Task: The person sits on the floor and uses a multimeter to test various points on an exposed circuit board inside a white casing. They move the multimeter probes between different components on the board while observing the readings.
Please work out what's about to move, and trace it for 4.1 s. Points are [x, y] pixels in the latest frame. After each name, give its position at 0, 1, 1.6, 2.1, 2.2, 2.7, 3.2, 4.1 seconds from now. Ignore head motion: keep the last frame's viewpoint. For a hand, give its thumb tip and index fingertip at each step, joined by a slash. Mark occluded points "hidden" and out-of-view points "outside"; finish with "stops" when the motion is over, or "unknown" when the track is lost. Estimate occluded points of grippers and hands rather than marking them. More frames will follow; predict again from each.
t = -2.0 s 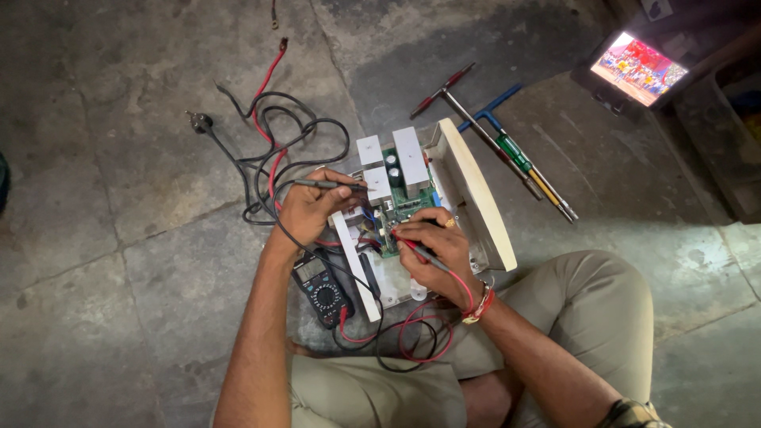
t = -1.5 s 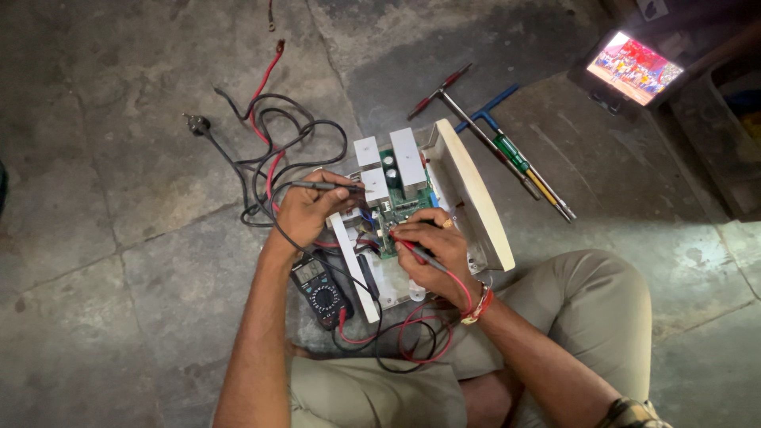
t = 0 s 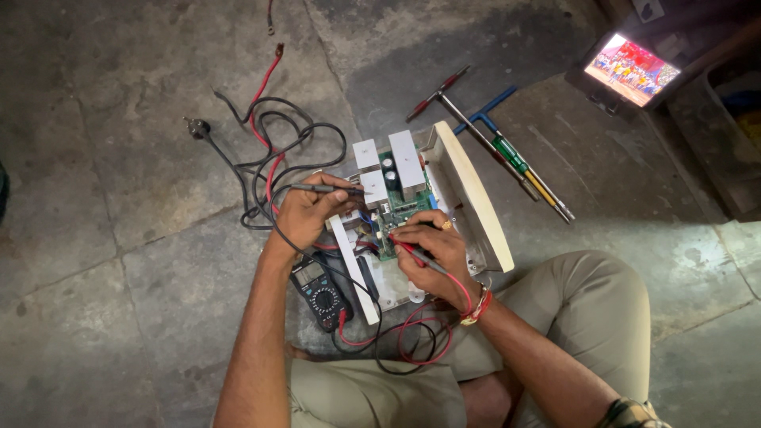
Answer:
red multimeter probe: [417, 254] [416, 253] [417, 252] [417, 252] [418, 254] [416, 251] [415, 251] [482, 199]
right hand: [398, 249]/[396, 238] [397, 246]/[395, 233] [397, 247]/[395, 233] [398, 246]/[395, 233] [398, 246]/[395, 233] [397, 246]/[396, 234] [398, 247]/[395, 233] [457, 193]/[456, 186]

